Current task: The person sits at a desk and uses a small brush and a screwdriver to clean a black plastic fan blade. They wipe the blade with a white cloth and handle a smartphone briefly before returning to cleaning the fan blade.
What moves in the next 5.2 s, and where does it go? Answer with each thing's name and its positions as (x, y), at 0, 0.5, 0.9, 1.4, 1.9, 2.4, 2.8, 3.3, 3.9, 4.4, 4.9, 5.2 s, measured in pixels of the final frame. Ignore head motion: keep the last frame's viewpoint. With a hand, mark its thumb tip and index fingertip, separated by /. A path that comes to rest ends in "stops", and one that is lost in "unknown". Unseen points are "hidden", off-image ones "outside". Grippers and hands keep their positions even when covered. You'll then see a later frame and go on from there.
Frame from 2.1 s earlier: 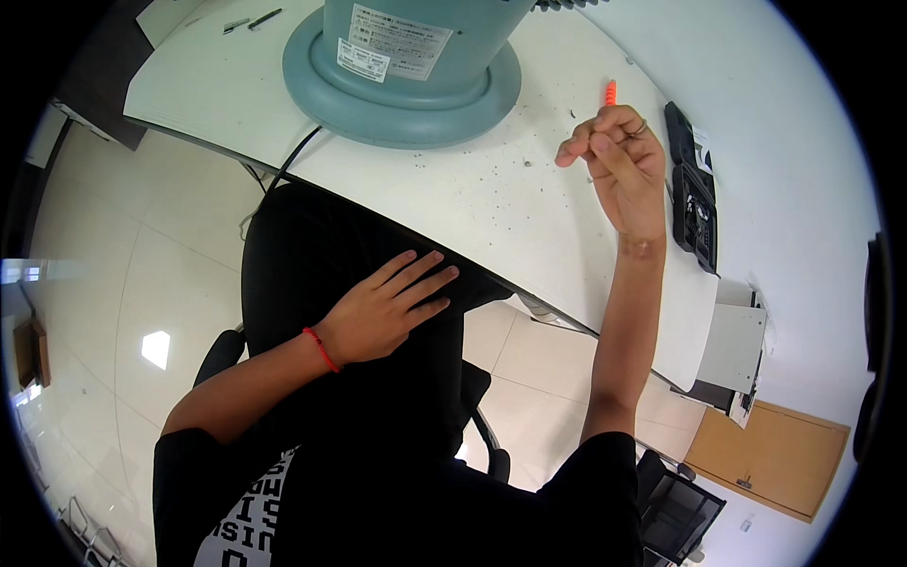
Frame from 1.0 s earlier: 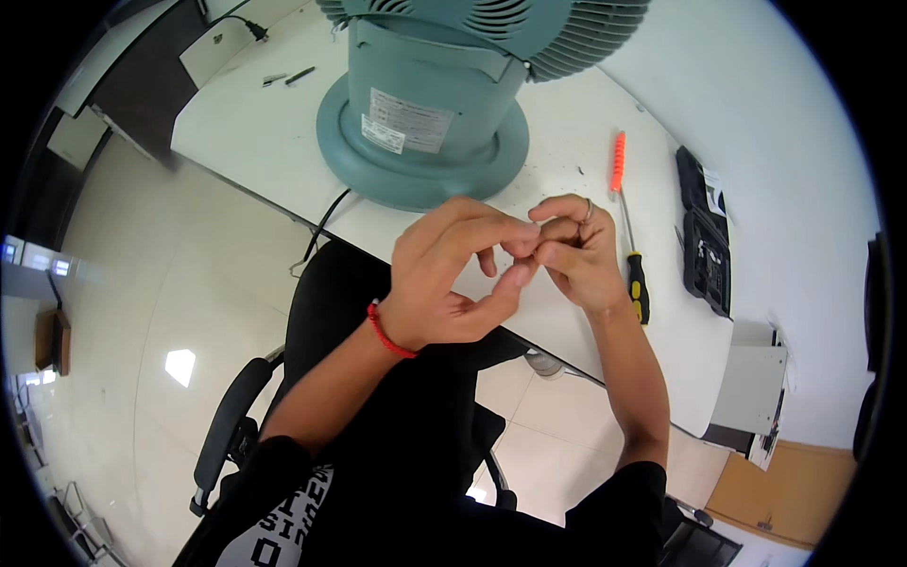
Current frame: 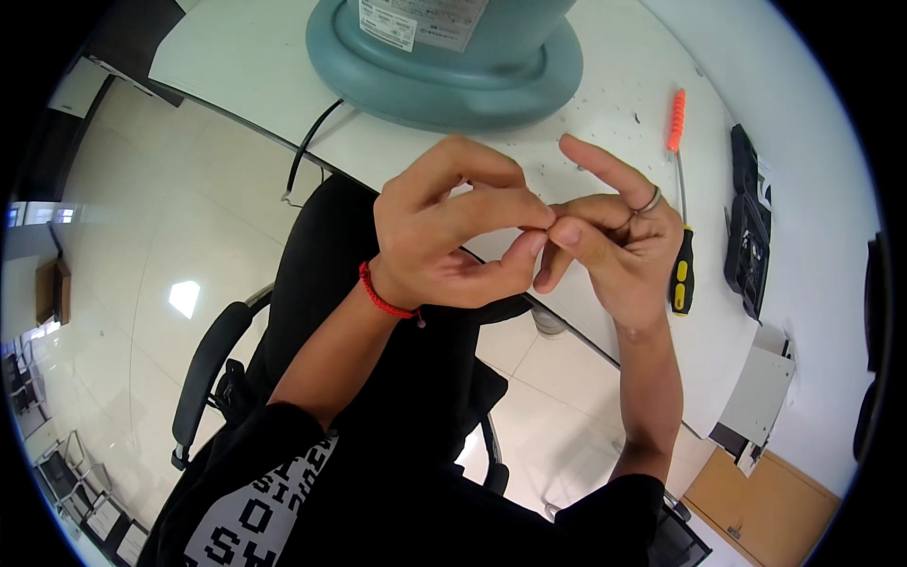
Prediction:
left hand: (525, 226)/(543, 209) (523, 216)/(532, 208) (530, 201)/(542, 189) (532, 189)/(546, 177) (531, 187)/(534, 170) (534, 189)/(540, 173) stops
right hand: (555, 228)/(556, 147) (546, 229)/(549, 149) (555, 207)/(556, 146) (562, 200)/(569, 142) (564, 194)/(571, 138) (558, 200)/(573, 139) (557, 198)/(570, 140) (557, 199)/(569, 140) (556, 197)/(570, 138) (560, 200)/(571, 138) (564, 200)/(573, 144) (573, 206)/(577, 152)

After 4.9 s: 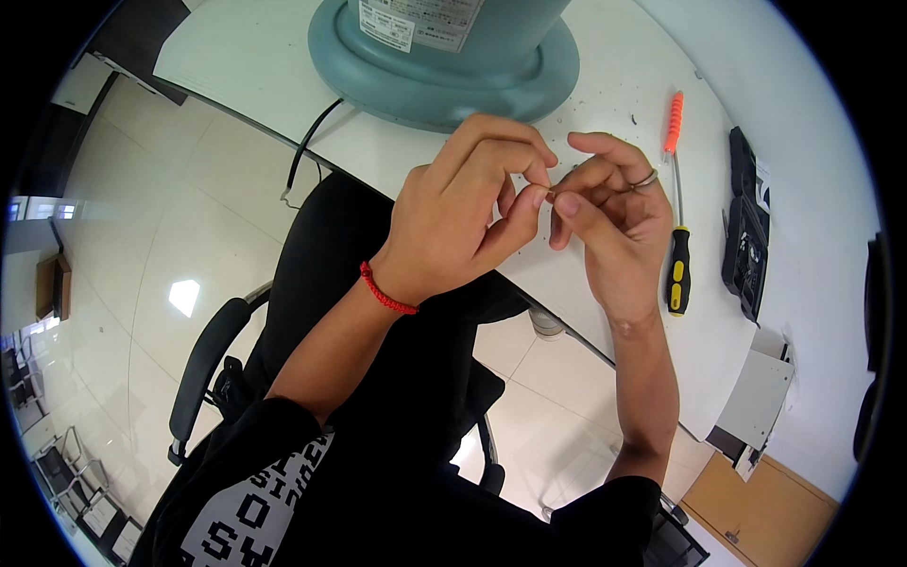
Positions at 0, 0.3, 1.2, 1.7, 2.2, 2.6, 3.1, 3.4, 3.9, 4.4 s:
short thin wire: (551, 190) (554, 194) (558, 201) (557, 206) (558, 205) (559, 203) (560, 206) (552, 199) (546, 197) (543, 194)
left hand: (533, 192)/(533, 172) (533, 190)/(534, 174) (530, 193)/(534, 182) (533, 205)/(537, 189) (536, 207)/(537, 193) (526, 202)/(536, 191) (534, 204)/(534, 188) (535, 202)/(536, 184) stops
right hand: (559, 198)/(568, 143) (568, 203)/(571, 150) (581, 206)/(576, 158) (572, 202)/(563, 165) (570, 202)/(567, 170) (576, 198)/(580, 165) (575, 202)/(578, 171) (558, 201)/(562, 184) (548, 213)/(557, 185) (549, 203)/(556, 183)

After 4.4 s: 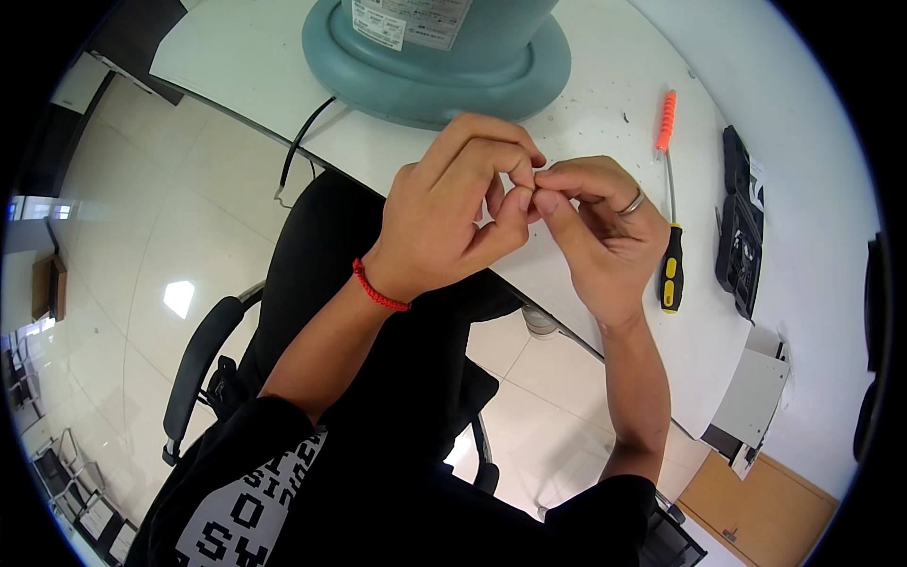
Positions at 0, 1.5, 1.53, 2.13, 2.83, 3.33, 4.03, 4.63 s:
right hand: (540, 199)/(546, 179) (542, 212)/(563, 199) (540, 212)/(561, 200) (529, 209)/(540, 185) (535, 202)/(539, 186) (546, 193)/(550, 180) stops

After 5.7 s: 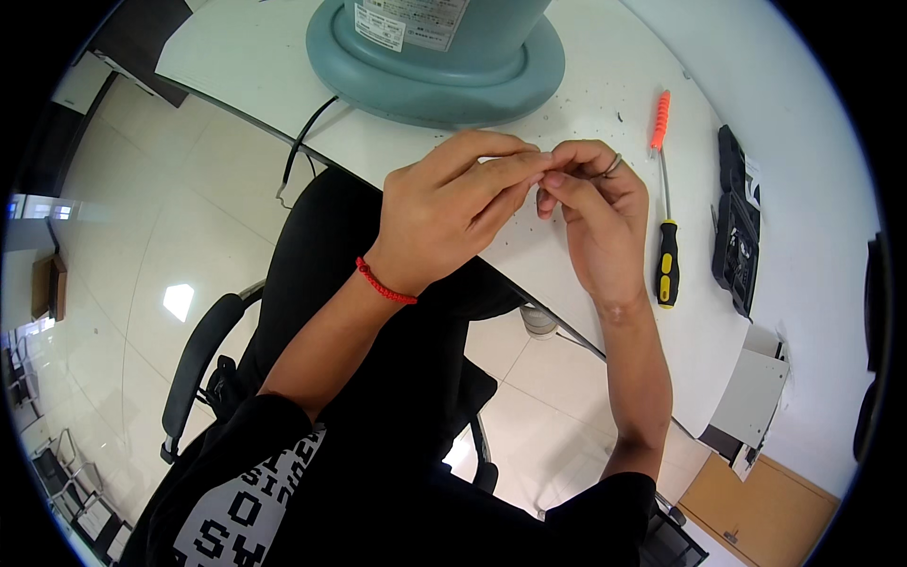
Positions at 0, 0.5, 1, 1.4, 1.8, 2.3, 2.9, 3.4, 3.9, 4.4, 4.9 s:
short thin wire: (543, 174) (538, 173) (545, 195) (552, 217) (545, 196) (542, 188) hidden hidden hidden hidden hidden
left hand: (518, 173)/(538, 160) (518, 172)/(530, 153) (520, 199)/(537, 188) (530, 213)/(533, 203) (524, 194)/(527, 181) (520, 186)/(521, 172) (519, 179)/(507, 159) (513, 173)/(506, 155) (514, 174)/(511, 161) (517, 178)/(516, 165) (517, 183)/(517, 169)
right hand: (553, 177)/(548, 162) (548, 180)/(535, 153) (538, 213)/(557, 101) (534, 222)/(574, 90) (550, 199)/(582, 93) (547, 193)/(568, 96) (524, 213)/(533, 109) (505, 222)/(521, 106) (498, 228)/(519, 109) (499, 226)/(525, 106) (498, 221)/(532, 105)

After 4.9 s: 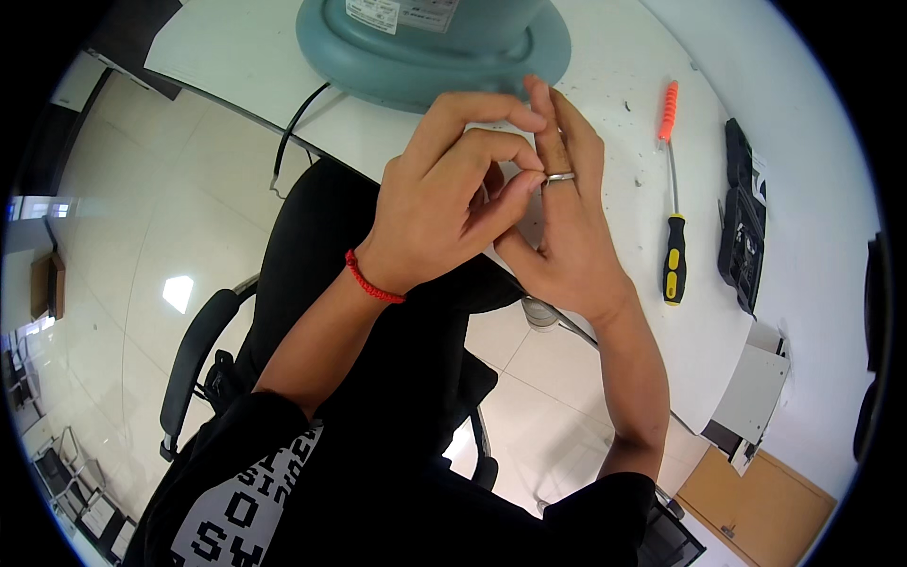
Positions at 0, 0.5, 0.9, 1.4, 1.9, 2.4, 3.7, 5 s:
left hand: (521, 173)/(521, 159) (520, 176)/(525, 161) (526, 184)/(527, 168) (523, 182)/(533, 171) (527, 188)/(531, 170) (525, 191)/(528, 172) (529, 190)/(535, 172) (523, 183)/(513, 173)
right hand: (500, 213)/(537, 92) (504, 211)/(536, 92) (502, 211)/(535, 92) (505, 207)/(542, 91) (500, 209)/(543, 91) (501, 209)/(539, 91) (507, 218)/(526, 99) (515, 206)/(513, 105)

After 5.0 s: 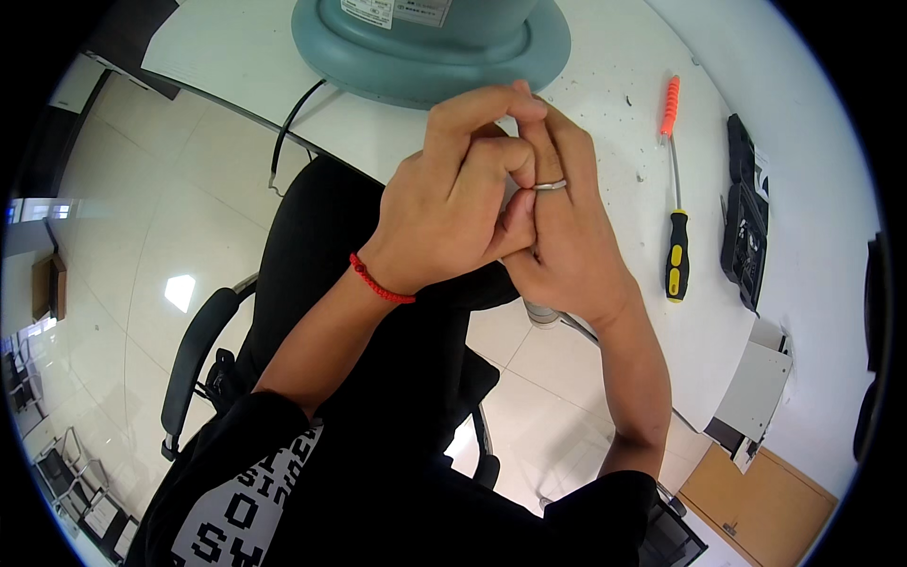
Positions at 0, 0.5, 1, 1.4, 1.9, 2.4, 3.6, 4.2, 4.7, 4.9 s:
left hand: (523, 179)/(512, 168) (518, 176)/(513, 164) (520, 169)/(526, 155) (519, 169)/(524, 156) (518, 174)/(509, 161) (523, 173)/(525, 160) (538, 171)/(517, 166) (413, 352)/(447, 386) (425, 332)/(439, 362) (453, 342)/(454, 370)
right hand: (515, 202)/(512, 99) (518, 199)/(518, 98) (512, 201)/(521, 97) (512, 202)/(520, 98) (512, 200)/(507, 117) (516, 197)/(513, 132) (681, 170)/(664, 202) (398, 380)/(403, 384) (416, 354)/(415, 363) (515, 371)/(518, 369)

